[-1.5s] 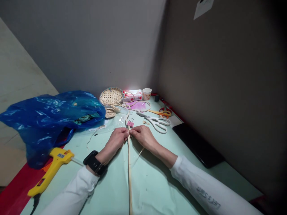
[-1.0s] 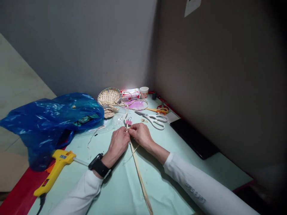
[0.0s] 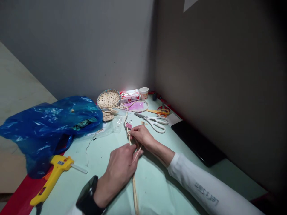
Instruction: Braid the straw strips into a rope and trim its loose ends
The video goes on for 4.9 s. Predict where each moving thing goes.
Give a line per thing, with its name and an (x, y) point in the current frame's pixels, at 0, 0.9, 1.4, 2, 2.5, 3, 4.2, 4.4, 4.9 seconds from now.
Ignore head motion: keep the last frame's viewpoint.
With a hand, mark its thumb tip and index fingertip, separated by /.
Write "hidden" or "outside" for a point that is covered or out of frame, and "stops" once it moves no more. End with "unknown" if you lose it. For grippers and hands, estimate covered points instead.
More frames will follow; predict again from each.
left hand: (138, 150)/(135, 153) (132, 135)/(129, 137) (132, 132)/(128, 139) (132, 133)/(133, 137) (133, 135)/(131, 134) (130, 137)/(131, 136) (132, 135)/(131, 138) (136, 137)/(133, 142) (134, 138)/(130, 143)
right hand: (131, 134)/(129, 139) (132, 134)/(130, 139) (132, 137)/(132, 142) (129, 149)/(127, 151) (132, 133)/(133, 137) (131, 135)/(132, 144) (132, 135)/(131, 142) (133, 137)/(131, 143) (138, 138)/(136, 142)

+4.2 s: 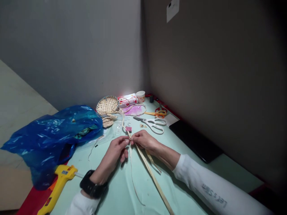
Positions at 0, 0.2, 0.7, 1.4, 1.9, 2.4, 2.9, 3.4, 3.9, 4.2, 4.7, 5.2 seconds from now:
left hand: (131, 139)/(131, 141) (135, 140)/(133, 145) (134, 141)/(130, 146) (132, 144)/(126, 147) (130, 145)/(129, 151) (128, 147)/(131, 155) (133, 149)/(134, 156) (133, 141)/(133, 148) (134, 143)/(132, 149) (133, 145)/(129, 151) (132, 144)/(128, 151) (132, 145)/(131, 151)
right hand: (132, 139)/(131, 145) (133, 141)/(132, 147) (137, 141)/(137, 145) (132, 146)/(131, 147) (130, 142)/(133, 149) (131, 142)/(133, 149) (129, 143)/(132, 149) (132, 142)/(132, 150) (138, 146)/(134, 143) (139, 154)/(134, 152) (131, 152)/(131, 154) (133, 143)/(131, 149)

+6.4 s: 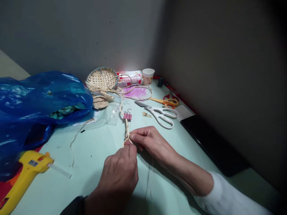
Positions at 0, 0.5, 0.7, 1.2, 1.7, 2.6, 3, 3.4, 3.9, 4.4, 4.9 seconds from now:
braided straw strips: (128, 137) (130, 135) (130, 136) (126, 138) (125, 140) (126, 140) (127, 142) (128, 141) (129, 141) (129, 139) (127, 143)
left hand: (132, 153)/(135, 153) (135, 137)/(131, 140) (135, 138)/(131, 142) (131, 140)/(131, 145) (130, 142)/(130, 138) (118, 147)/(122, 152) (133, 161)/(135, 162) (131, 144)/(130, 144) (132, 143)/(128, 142) (132, 144)/(124, 152) (130, 145)/(125, 154)
right hand: (131, 137)/(130, 147) (131, 137)/(128, 147) (134, 137)/(132, 146) (133, 156)/(126, 154) (133, 136)/(130, 141) (131, 143)/(132, 156) (126, 144)/(124, 150) (127, 143)/(130, 153) (133, 144)/(131, 148) (138, 153)/(133, 156) (123, 169)/(122, 167)

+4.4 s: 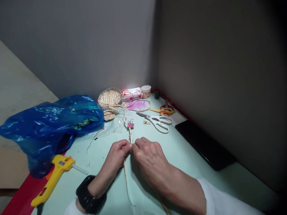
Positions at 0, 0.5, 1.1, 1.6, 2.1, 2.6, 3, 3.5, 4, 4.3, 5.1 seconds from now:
left hand: (134, 145)/(128, 152) (132, 145)/(129, 152) (132, 148)/(131, 155) (137, 161)/(139, 164) (131, 142)/(131, 144) (136, 144)/(132, 148) (137, 144)/(133, 153) (134, 146)/(132, 154) (133, 145)/(134, 152) (132, 144)/(134, 149) (135, 146)/(135, 151)
right hand: (139, 151)/(135, 155) (128, 164)/(127, 164) (132, 145)/(139, 152) (131, 147)/(129, 155) (130, 147)/(128, 156) (134, 148)/(134, 151) (145, 151)/(138, 150) (132, 172)/(129, 167) (131, 147)/(130, 152) (133, 146)/(128, 147) (133, 143)/(133, 147)

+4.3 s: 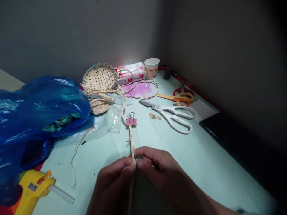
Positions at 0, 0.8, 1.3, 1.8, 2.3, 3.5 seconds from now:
braided straw strips: (133, 154) (136, 153) (137, 155) (138, 160) (137, 161) (136, 166)
left hand: (137, 163)/(141, 165) (142, 164)/(141, 169) (142, 165)/(142, 167) (136, 170)/(140, 181) (149, 205)/(158, 210) (140, 169)/(141, 186)
right hand: (138, 161)/(130, 161) (138, 158)/(138, 163) (141, 157)/(141, 166) (143, 163)/(149, 182) (136, 171)/(135, 186) (150, 177)/(151, 186)

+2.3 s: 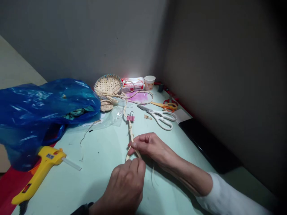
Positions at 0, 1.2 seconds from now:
left hand: (137, 169)/(143, 175) (133, 145)/(133, 156)
right hand: (132, 143)/(129, 154) (140, 150)/(140, 156)

